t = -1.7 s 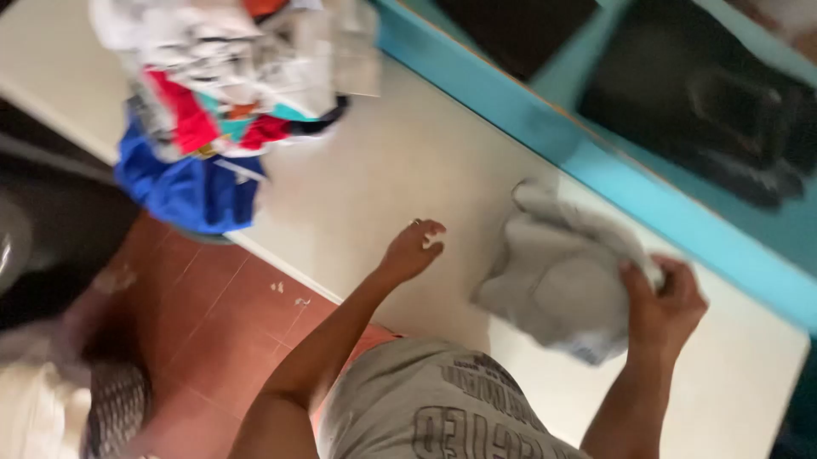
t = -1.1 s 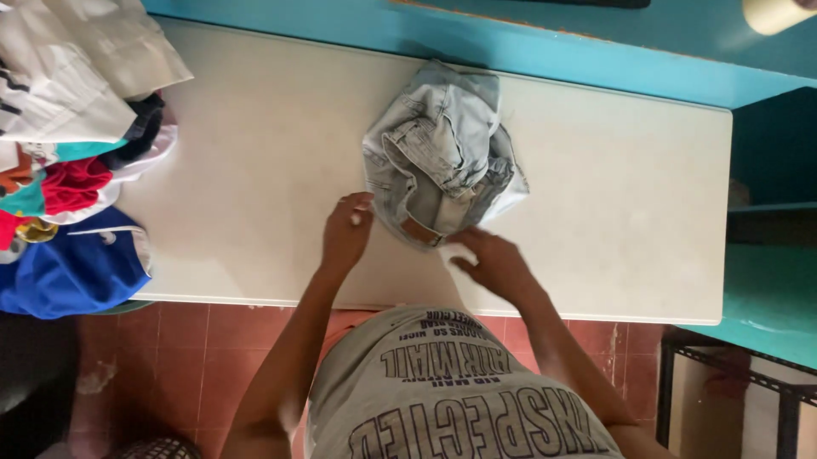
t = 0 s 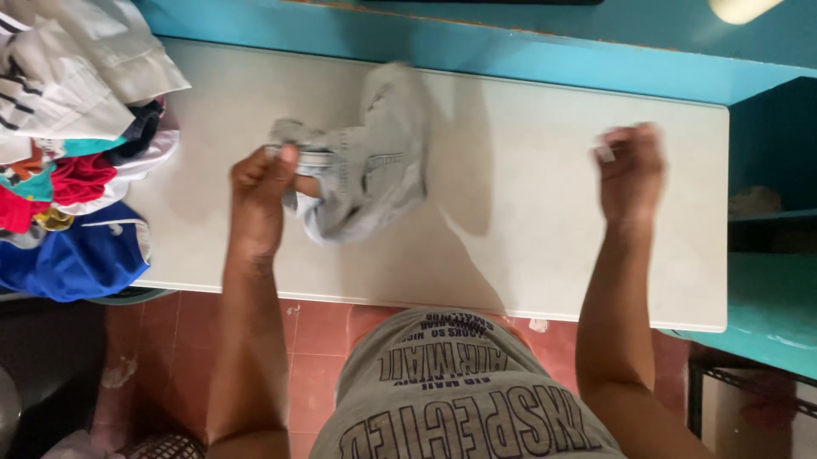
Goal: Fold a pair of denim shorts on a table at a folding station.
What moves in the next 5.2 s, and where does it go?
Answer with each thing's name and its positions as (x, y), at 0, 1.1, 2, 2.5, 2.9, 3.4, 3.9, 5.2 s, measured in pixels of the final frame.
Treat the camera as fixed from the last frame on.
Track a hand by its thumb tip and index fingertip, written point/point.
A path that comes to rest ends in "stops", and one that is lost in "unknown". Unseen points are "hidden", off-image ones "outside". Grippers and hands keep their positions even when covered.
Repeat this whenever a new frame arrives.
light blue denim shorts: (361, 163) (424, 129) (422, 190) (407, 195) (402, 197) (422, 232) (421, 233) (396, 212)
left hand: (288, 151)/(307, 160) (264, 218)/(260, 198) (362, 227)/(343, 221) (338, 228)/(323, 229) (345, 196)/(326, 188) (353, 232)/(349, 233) (348, 211)/(346, 213) (308, 212)/(301, 212)
right hand: (646, 130)/(630, 136) (609, 149)/(615, 175) (451, 240)/(452, 215) (448, 254)/(449, 229) (475, 199)/(487, 172) (497, 221)/(514, 222) (455, 136)/(450, 128) (405, 79)/(411, 74)

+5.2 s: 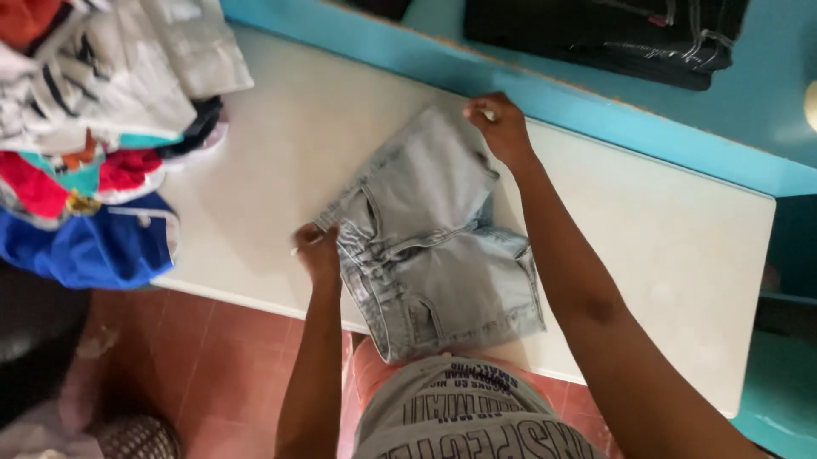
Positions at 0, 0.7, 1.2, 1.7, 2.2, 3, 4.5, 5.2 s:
light blue denim shorts: (430, 240) (424, 235) (417, 231) (425, 230) (416, 224) (424, 227) (428, 234) (425, 251)
left hand: (338, 222)/(330, 220) (399, 201)/(386, 167) (417, 220)/(400, 183) (406, 264)/(400, 230) (372, 268)/(349, 260) (405, 257)/(393, 222) (403, 262)/(405, 233) (393, 363)/(405, 338)
right hand: (466, 110)/(472, 106) (524, 186)/(522, 180) (475, 265)/(499, 229) (509, 230)/(523, 210) (399, 245)/(395, 233) (424, 261)/(416, 241) (529, 335)/(527, 322) (549, 319)/(543, 306)

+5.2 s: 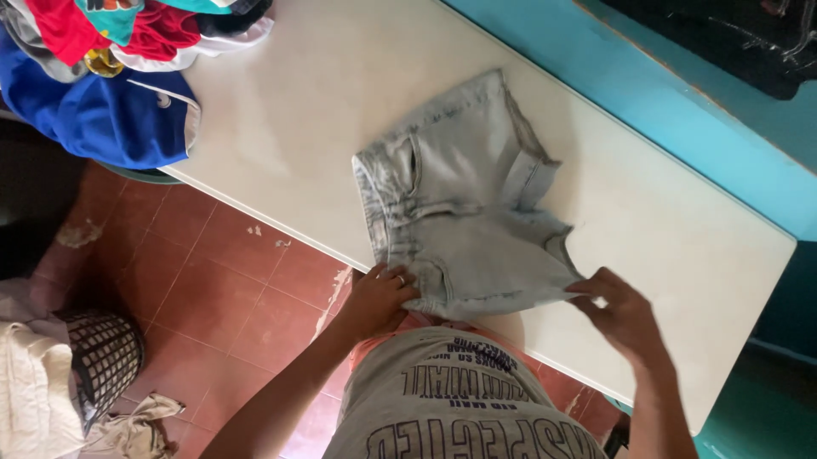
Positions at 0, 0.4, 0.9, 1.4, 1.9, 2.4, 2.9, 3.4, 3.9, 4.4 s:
light blue denim shorts: (460, 208) (458, 186) (447, 192) (459, 202) (451, 221) (456, 220) (454, 215) (464, 208) (510, 199) (678, 207)
left hand: (402, 313)/(419, 291) (382, 232)/(375, 208) (381, 202)/(370, 184) (385, 219)/(378, 203) (403, 319)/(394, 296) (387, 277)/(373, 258) (397, 263)/(401, 252) (412, 202)/(393, 211) (521, 220)/(511, 224) (526, 105)/(557, 103)
right hand: (573, 300)/(571, 286) (543, 140)/(555, 123) (484, 125)/(495, 117) (513, 135)/(523, 128) (602, 235)/(591, 236) (437, 275)/(434, 257) (404, 267)/(407, 248) (420, 254)/(426, 247) (510, 246)/(525, 250) (598, 296)/(653, 288)

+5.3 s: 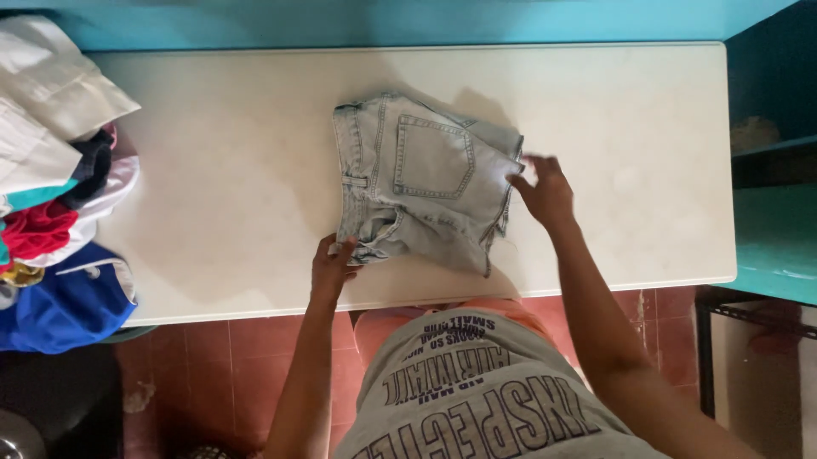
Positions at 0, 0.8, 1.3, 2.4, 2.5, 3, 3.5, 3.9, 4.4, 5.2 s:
light blue denim shorts: (424, 179) (387, 149) (399, 147) (439, 148) (439, 147) (440, 145) (434, 140) (435, 142) (443, 134) (443, 159)
left hand: (349, 239)/(343, 235) (312, 206)/(314, 198) (431, 241)/(434, 242) (361, 201)/(355, 193) (364, 213)/(358, 210) (370, 165)/(365, 178) (358, 191)/(349, 185) (362, 218)/(347, 211) (358, 167)/(345, 170) (368, 203)/(372, 207)
right hand: (508, 178)/(525, 157) (486, 171)/(495, 161) (446, 231)/(440, 240) (514, 201)/(515, 201) (516, 200)/(516, 201) (531, 163)/(531, 161) (505, 206)/(512, 190) (499, 202)/(508, 199) (546, 182)/(551, 181) (541, 180)/(533, 180)

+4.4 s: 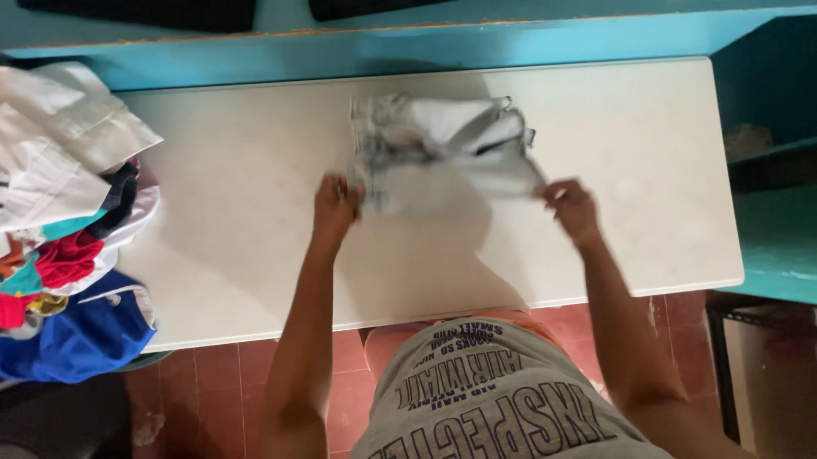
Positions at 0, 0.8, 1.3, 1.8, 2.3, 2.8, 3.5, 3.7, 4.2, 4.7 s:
light blue denim shorts: (440, 153) (441, 176) (443, 173) (440, 172) (443, 172) (439, 182) (419, 201) (405, 196) (399, 205) (397, 207)
left hand: (360, 188)/(348, 190) (371, 221)/(375, 225) (369, 196)/(377, 205) (376, 220)/(356, 196) (400, 213)/(404, 200) (381, 249)/(351, 226) (348, 198)/(346, 201) (338, 182)/(318, 193) (341, 193)/(339, 200) (344, 194)/(337, 206)
right hand: (542, 194)/(548, 193) (538, 193)/(530, 193) (515, 210)/(525, 210) (515, 227)/(538, 196) (494, 205)/(494, 206) (486, 255)/(481, 237) (440, 286)/(438, 280) (488, 226)/(485, 223) (459, 278)/(446, 270) (471, 204)/(473, 216)

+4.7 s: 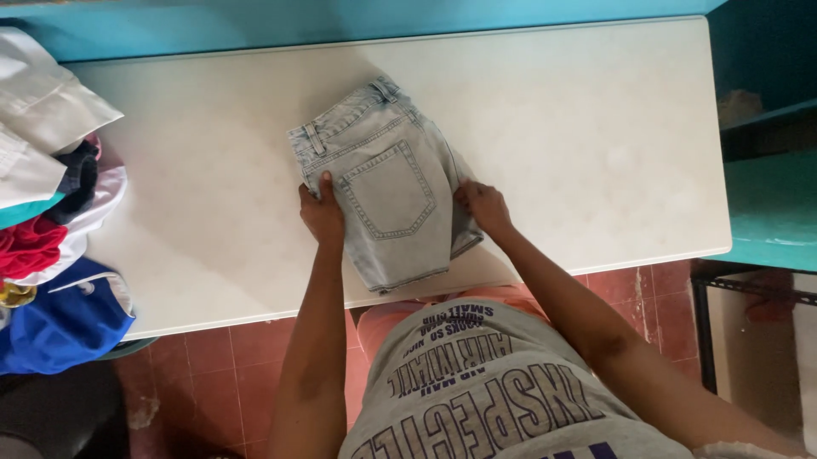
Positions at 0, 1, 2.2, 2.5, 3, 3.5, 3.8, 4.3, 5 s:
right hand: (462, 179)/(463, 192) (447, 228)/(450, 207) (447, 251)/(450, 232) (445, 261)/(448, 245) (442, 261)/(444, 246) (489, 244)/(493, 240) (476, 222)/(480, 220) (448, 185)/(455, 191) (463, 161)/(470, 150)

